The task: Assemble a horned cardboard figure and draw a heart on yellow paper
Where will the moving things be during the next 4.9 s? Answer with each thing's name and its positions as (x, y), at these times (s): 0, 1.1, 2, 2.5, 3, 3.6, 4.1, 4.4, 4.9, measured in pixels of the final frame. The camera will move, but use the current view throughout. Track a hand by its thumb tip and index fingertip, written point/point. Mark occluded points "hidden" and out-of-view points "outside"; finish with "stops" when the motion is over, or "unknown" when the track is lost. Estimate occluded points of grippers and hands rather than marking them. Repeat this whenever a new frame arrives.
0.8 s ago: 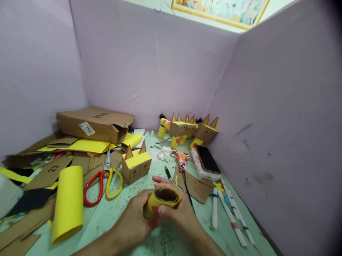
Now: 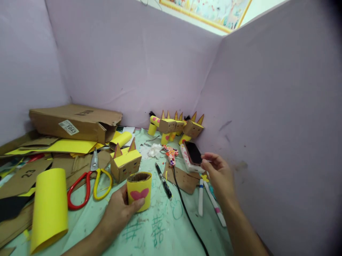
yellow tube with pink heart: (139, 192) (140, 195) (135, 186) stops
floral patterned glue gun: (170, 153) hidden (176, 179) (162, 195) (162, 196) (165, 193) (166, 189) (168, 188) (170, 186)
left hand: (147, 196)/(143, 183) (145, 203)/(145, 188) (137, 192)/(139, 181) (130, 189)/(134, 178) stops

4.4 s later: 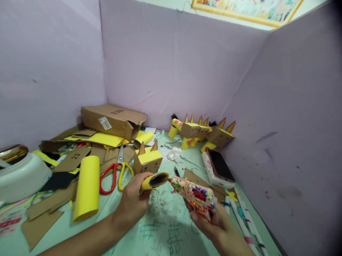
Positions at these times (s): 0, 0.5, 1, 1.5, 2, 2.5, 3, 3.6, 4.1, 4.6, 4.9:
right hand: (190, 207)/(183, 191) (191, 207)/(186, 202) (188, 216)/(181, 198) (189, 214)/(181, 198) (190, 208)/(182, 194) (190, 208)/(183, 197) (191, 209)/(185, 204) (191, 208)/(183, 187) (190, 209)/(183, 194) (190, 211)/(183, 200) (188, 213)/(183, 201)

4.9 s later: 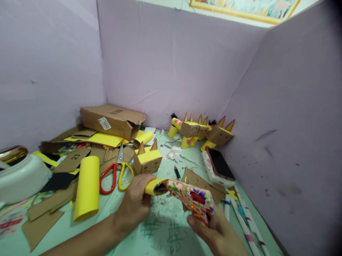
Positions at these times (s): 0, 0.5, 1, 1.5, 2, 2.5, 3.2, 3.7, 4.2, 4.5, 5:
yellow tube with pink heart: (155, 187) (155, 188) (155, 184) (155, 185) (155, 189) (151, 190) (153, 192) (153, 192) (163, 197) (162, 189) (155, 189)
floral patterned glue gun: (192, 198) (191, 201) (200, 195) (198, 196) (205, 183) (196, 159) (192, 155) (191, 153) (186, 174) (197, 161) (189, 155)
crumpled white tissue: (174, 153) (174, 153) (174, 153) (174, 153) (174, 153) (174, 153) (174, 153) (173, 150) (166, 173) (166, 171) (158, 176)
left hand: (150, 189)/(157, 180) (150, 191)/(157, 181) (149, 186)/(154, 177) (149, 186)/(155, 178) (159, 194)/(160, 182) (156, 199)/(156, 186) (158, 198)/(159, 185) (158, 200)/(159, 185) (166, 207)/(171, 181) (162, 198)/(169, 179) (159, 196)/(159, 184)
right hand: (187, 212)/(183, 200) (188, 216)/(183, 198) (197, 209)/(189, 194) (195, 210)/(187, 193) (199, 197)/(195, 192) (189, 164)/(194, 166) (193, 153)/(192, 152) (190, 161)/(192, 156) (193, 184)/(190, 177) (198, 171)/(200, 170) (188, 158)/(191, 151)

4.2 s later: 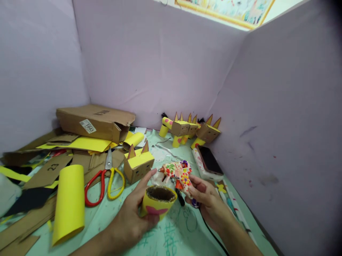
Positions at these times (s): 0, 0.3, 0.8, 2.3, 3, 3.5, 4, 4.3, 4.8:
yellow tube with pink heart: (158, 203) (156, 193) (148, 195) (160, 200) (162, 194) (164, 196) (161, 199) (161, 202) (161, 204)
floral patterned glue gun: (179, 175) (190, 161) (182, 154) (185, 159) stops
horned cardboard box head: (139, 165) (139, 165) (139, 165) hidden (140, 142) (150, 156) (157, 165) (158, 169) (162, 173)
crumpled white tissue: (159, 178) (158, 174) (149, 180) stops
left hand: (161, 213)/(164, 185) (156, 203)/(162, 182) (153, 202)/(153, 189) unknown
right hand: (187, 186)/(183, 178) (191, 172)/(193, 170) (180, 158)/(183, 150) (149, 210)/(177, 177) (152, 200)/(161, 187) (152, 214)/(168, 174) (151, 206)/(155, 189) (148, 205)/(152, 188) (147, 205)/(152, 185)

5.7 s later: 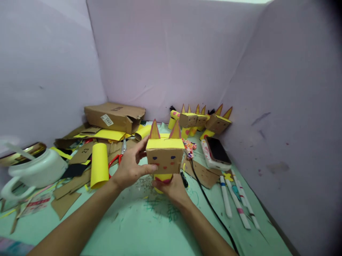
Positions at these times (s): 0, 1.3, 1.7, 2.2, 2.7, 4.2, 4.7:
yellow tube with pink heart: (162, 181) (165, 177) (163, 180) (159, 180) (166, 151) (154, 162) (153, 163)
horned cardboard box head: (165, 155) (177, 148) (171, 155) (172, 150) (187, 125) (173, 132) (171, 131)
crumpled white tissue: (156, 164) (156, 164) (157, 166) (158, 169) (158, 171) (157, 175) hidden
left hand: (159, 166)/(154, 135) (149, 170)/(149, 138) (169, 182)/(171, 170) (171, 181)/(171, 171) (151, 156)/(153, 158) (156, 168)/(153, 156) (155, 168)/(150, 156)
right hand: (154, 182)/(155, 168) (157, 177)/(157, 169) (155, 185)/(153, 173) (180, 160)/(177, 142) (186, 127)/(189, 118) (174, 131)/(177, 124) (172, 133)/(175, 123)

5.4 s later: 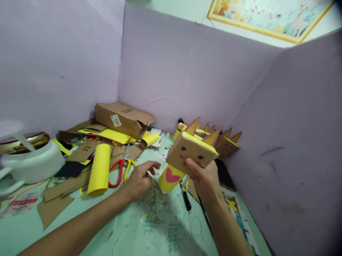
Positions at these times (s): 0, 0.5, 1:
yellow tube with pink heart: (171, 178) (170, 189) (188, 218)
horned cardboard box head: (192, 154) (186, 164) (199, 182)
left hand: (148, 180)/(161, 168) (174, 200)/(180, 175) (186, 223)/(194, 192)
right hand: (187, 160)/(196, 144) (182, 172)/(187, 155) (195, 198)/(202, 163)

